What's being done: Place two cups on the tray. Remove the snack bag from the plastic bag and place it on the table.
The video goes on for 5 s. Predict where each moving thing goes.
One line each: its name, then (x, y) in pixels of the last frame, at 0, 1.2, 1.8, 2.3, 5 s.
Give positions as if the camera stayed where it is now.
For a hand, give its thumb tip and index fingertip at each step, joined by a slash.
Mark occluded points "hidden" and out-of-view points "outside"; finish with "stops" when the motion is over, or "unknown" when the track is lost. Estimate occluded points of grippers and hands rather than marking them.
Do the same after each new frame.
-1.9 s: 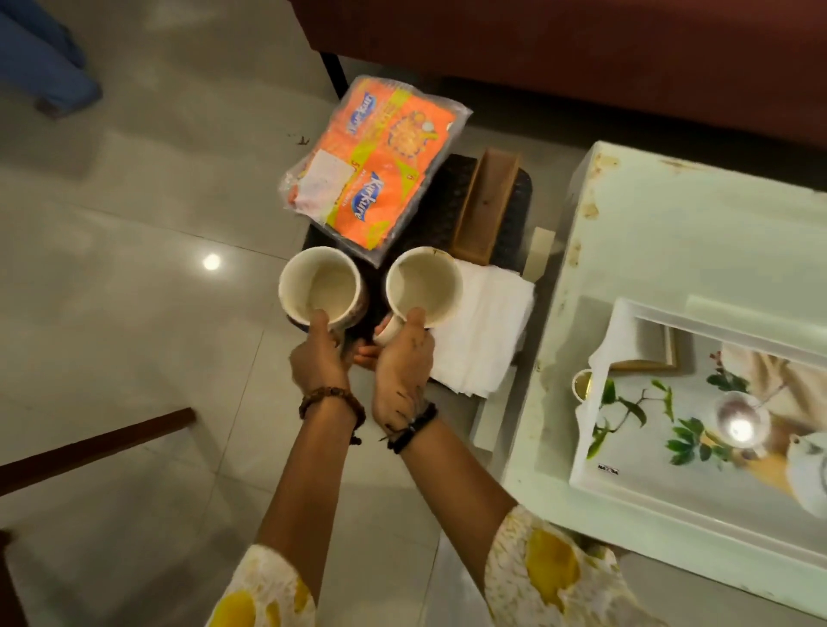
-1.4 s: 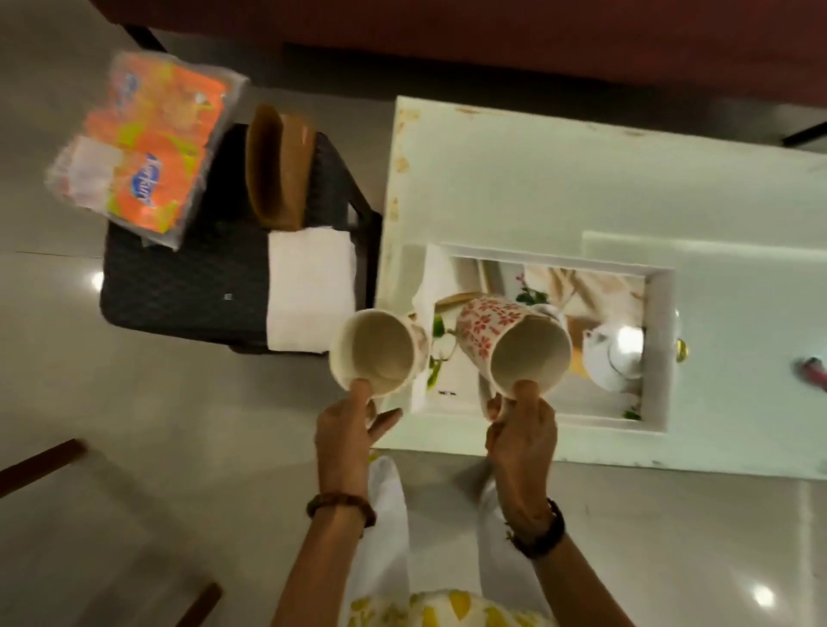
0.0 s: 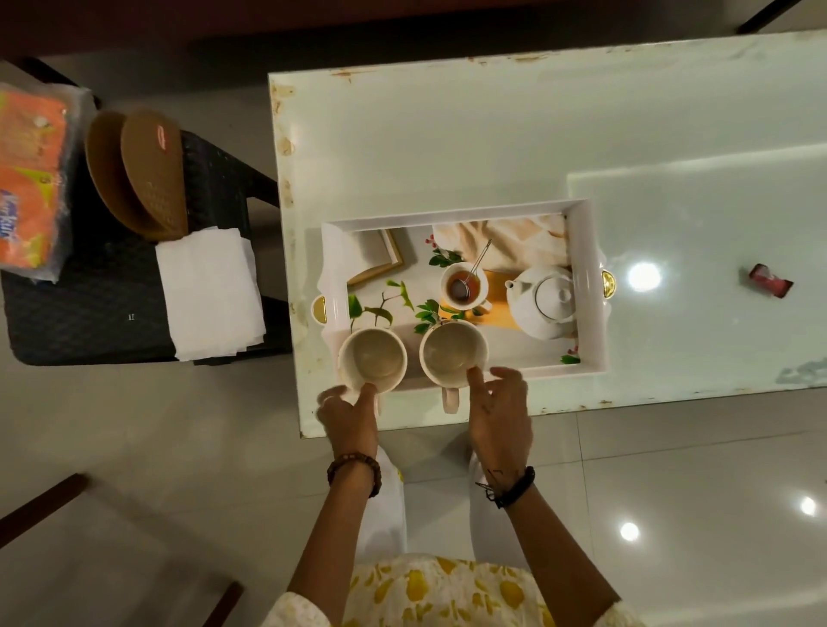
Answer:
clear zip bag with blue seal: (36, 178) (36, 178) (36, 178) (2, 188) (504, 254)
left hand: (372, 383)/(363, 385) (409, 378)/(380, 308) (46, 276)/outside outside (382, 255)/(394, 248)
right hand: (473, 365)/(484, 374) (407, 387)/(428, 306) (41, 274)/(72, 257) outside (637, 175)/(640, 208)

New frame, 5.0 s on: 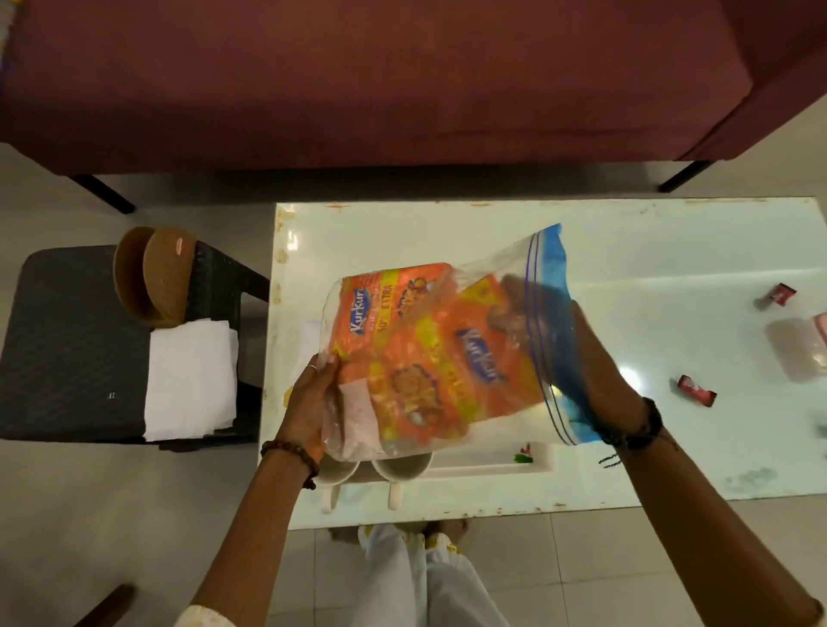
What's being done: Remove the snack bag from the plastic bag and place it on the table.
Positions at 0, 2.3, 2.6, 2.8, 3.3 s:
clear zip bag with blue seal: (452, 356) (456, 387) (436, 372) (396, 392) (386, 408)
orange Kurkure snack packet: (476, 356) (455, 306) stops
orange Kurkure snack packet: hidden hidden (509, 315) (596, 309) (527, 341)
orange Kurkure snack packet: hidden hidden (382, 321) (349, 336) (342, 353)
orange Kurkure snack packet: hidden (400, 425) (380, 410) (340, 414) (331, 439)
left hand: (340, 351)/(358, 345) (351, 360)/(362, 358) (328, 353)/(339, 348) (293, 360)/(304, 357) (283, 383)/(296, 375)

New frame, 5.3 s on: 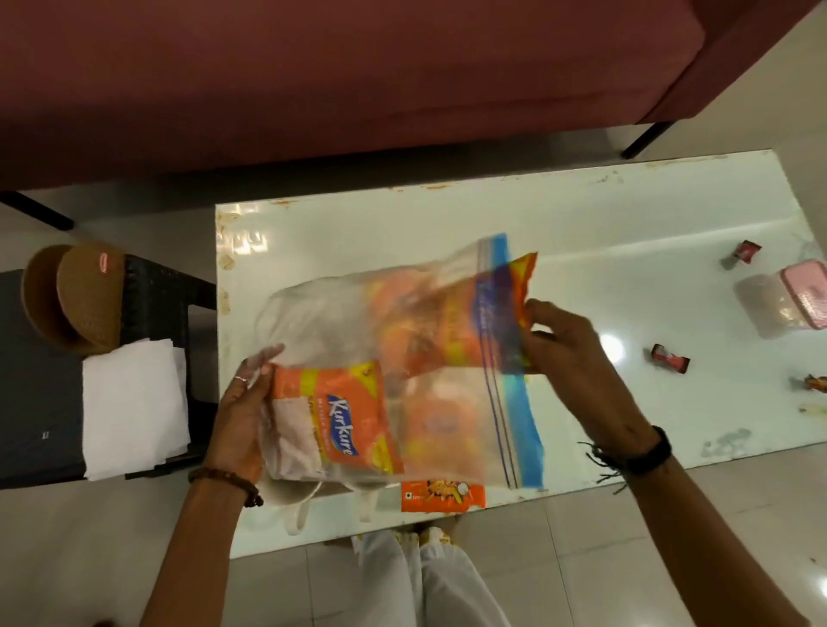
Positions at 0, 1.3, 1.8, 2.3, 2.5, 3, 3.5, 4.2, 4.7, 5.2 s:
clear zip bag with blue seal: (398, 375) (452, 410) (322, 382) (368, 373) (392, 377) (463, 444) (468, 511) (450, 411) (459, 428) (474, 485)
orange Kurkure snack packet: (465, 321) (504, 322) stops
orange Kurkure snack packet: (336, 421) hidden (548, 419) (526, 409) (547, 411) stops
left hand: (278, 364)/(289, 352) (332, 375)/(344, 359) (227, 366)/(240, 353) (283, 371)/(304, 368) (310, 392)/(304, 367) (245, 461)/(313, 436) (392, 497)/(393, 420) (334, 400)/(318, 468) (379, 492)/(412, 498) (412, 455)/(421, 431)

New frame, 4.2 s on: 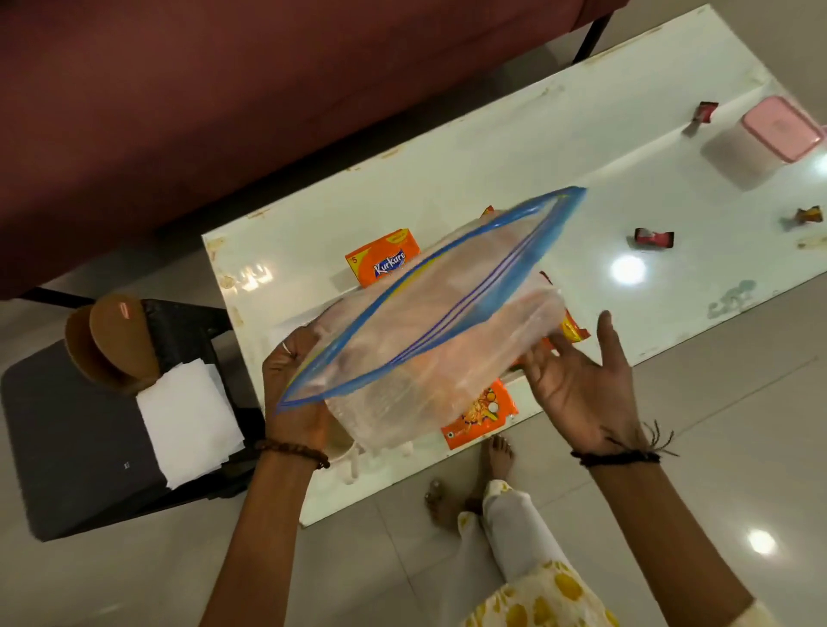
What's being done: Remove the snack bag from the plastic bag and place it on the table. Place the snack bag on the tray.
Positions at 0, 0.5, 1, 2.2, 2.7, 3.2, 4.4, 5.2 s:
clear zip bag with blue seal: (433, 323) (444, 336) (470, 378) (477, 375) (688, 279) outside outside (814, 171)
left hand: (335, 346)/(327, 388) (387, 400)/(416, 397) (418, 375)/(418, 353) (437, 337)/(452, 323) unknown
right hand: (592, 308)/(534, 301) (468, 330)/(476, 317) (511, 351)/(489, 322) (528, 333)/(507, 338) (770, 284)/(729, 245) outside outside outside

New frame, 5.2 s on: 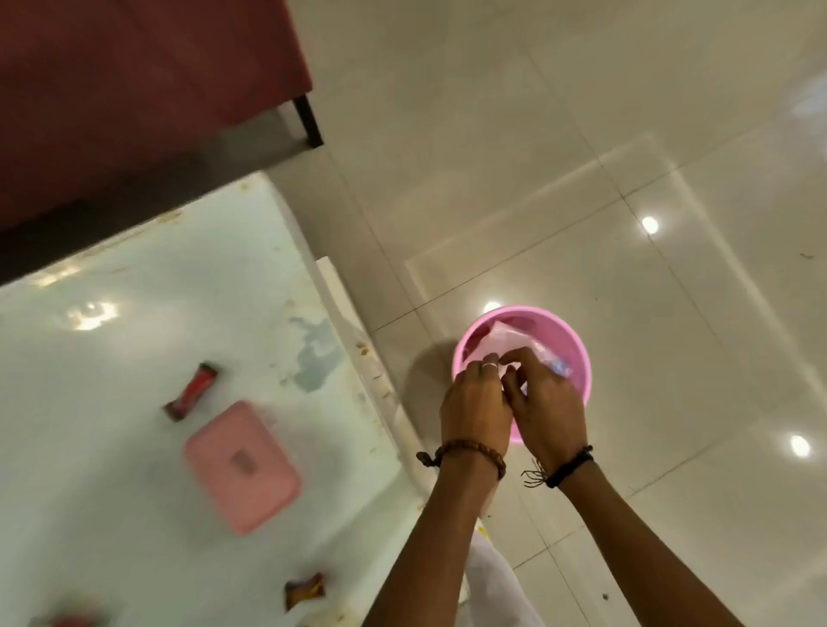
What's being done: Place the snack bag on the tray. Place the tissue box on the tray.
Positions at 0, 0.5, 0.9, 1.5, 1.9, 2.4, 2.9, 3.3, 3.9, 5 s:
left hand: (499, 378)/(495, 349) outside outside outside outside outside outside outside outside outside
right hand: (507, 366)/(503, 362) outside outside outside outside outside outside outside outside outside

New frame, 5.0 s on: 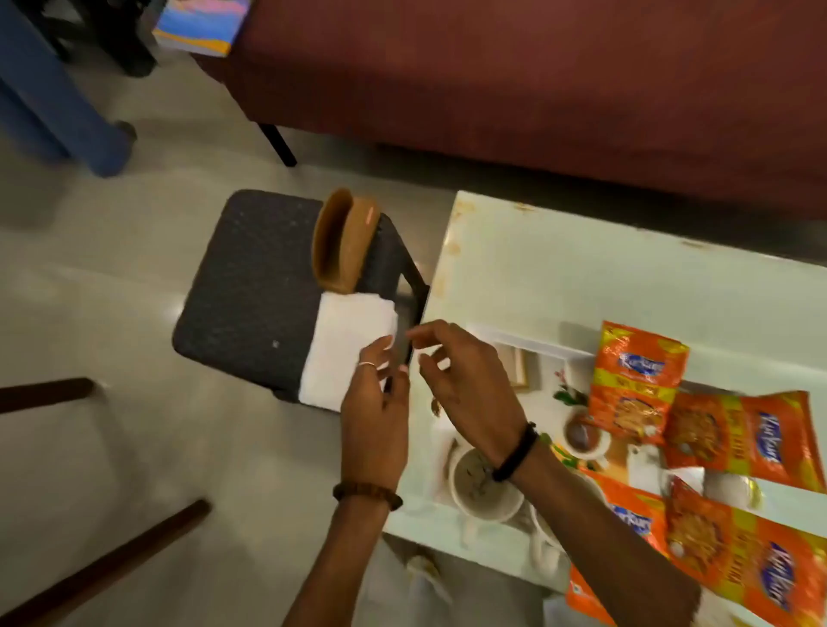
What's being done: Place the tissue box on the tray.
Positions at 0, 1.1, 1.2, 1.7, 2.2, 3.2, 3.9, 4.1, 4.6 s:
brown napkin holder: (345, 240) (538, 392) (535, 424) (506, 413) (520, 417) stops
stack of white paper napkins: (346, 349) (346, 349) (346, 349) (346, 349) (356, 359) (493, 404) (528, 442) (528, 440) (521, 429)
left hand: (406, 361)/(399, 330) (502, 359)/(504, 356) (507, 379)/(511, 376) (447, 369)/(455, 354) (314, 368)/(325, 357) (449, 407)/(458, 386) (477, 409)/(491, 417) (470, 450)/(495, 420) (457, 423)/(495, 418)
right hand: (420, 348)/(407, 334) (552, 410)/(543, 408) (549, 452)/(543, 442) (484, 396)/(472, 390) (359, 370)/(370, 364) (546, 420)/(543, 401) (605, 481)/(579, 437) (582, 477)/(574, 443) (595, 461)/(568, 446)

